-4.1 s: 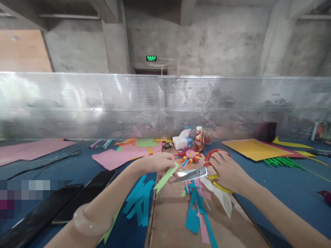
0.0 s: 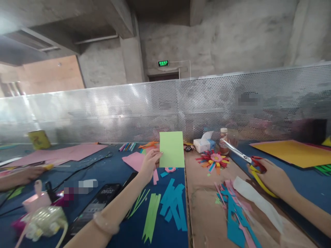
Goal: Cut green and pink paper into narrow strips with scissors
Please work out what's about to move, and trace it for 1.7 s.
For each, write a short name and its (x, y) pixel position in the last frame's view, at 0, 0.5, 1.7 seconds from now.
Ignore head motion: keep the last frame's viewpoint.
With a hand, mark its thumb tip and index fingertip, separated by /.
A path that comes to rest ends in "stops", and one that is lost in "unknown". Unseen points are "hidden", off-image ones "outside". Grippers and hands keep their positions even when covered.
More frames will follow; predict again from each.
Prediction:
scissors with red and yellow handles: (250, 161) (257, 159) (256, 158)
light green paper sheet: (171, 149) (170, 153) (159, 152)
left hand: (163, 152)/(161, 152) (163, 157)/(161, 156) (158, 159)/(159, 152)
right hand: (250, 165)/(251, 160) (254, 162)/(256, 164) (253, 161)/(257, 165)

